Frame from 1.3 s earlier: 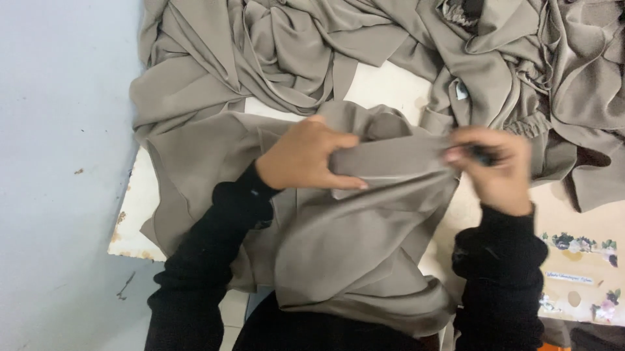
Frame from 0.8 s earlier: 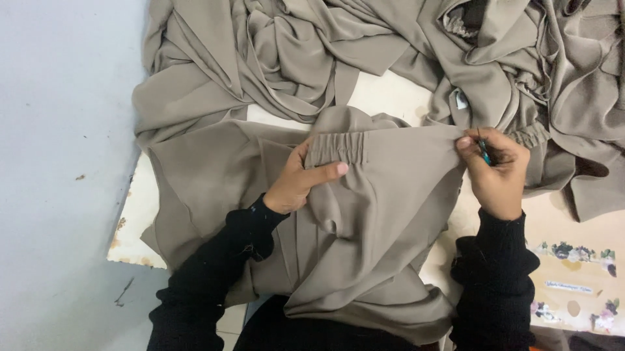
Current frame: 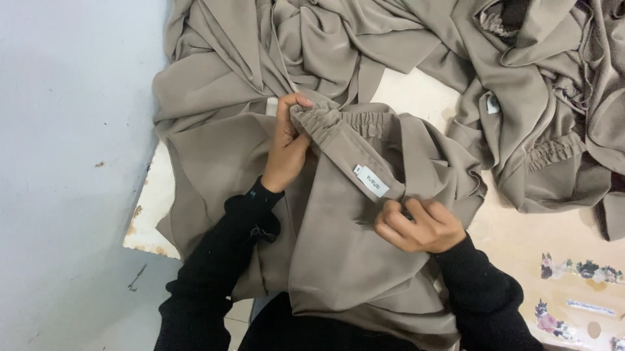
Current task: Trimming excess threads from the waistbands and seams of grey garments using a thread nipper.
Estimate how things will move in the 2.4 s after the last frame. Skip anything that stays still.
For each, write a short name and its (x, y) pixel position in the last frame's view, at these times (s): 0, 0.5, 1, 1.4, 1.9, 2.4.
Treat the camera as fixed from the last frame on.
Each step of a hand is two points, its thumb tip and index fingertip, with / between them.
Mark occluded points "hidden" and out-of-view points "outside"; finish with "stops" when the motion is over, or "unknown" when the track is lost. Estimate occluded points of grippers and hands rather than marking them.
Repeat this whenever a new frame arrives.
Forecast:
teal thread nipper: hidden hidden (419, 211) (417, 222) (407, 189) (392, 188)
left hand: (311, 127)/(307, 108) (316, 126)/(305, 99) (355, 166)/(355, 137) (373, 194)/(366, 167) (359, 157)/(352, 168) (367, 162)/(359, 177)
right hand: (396, 205)/(390, 219) (393, 200)/(391, 216) (409, 201)/(404, 212) (410, 212)/(403, 224) (387, 194)/(405, 180) (386, 187)/(400, 185)

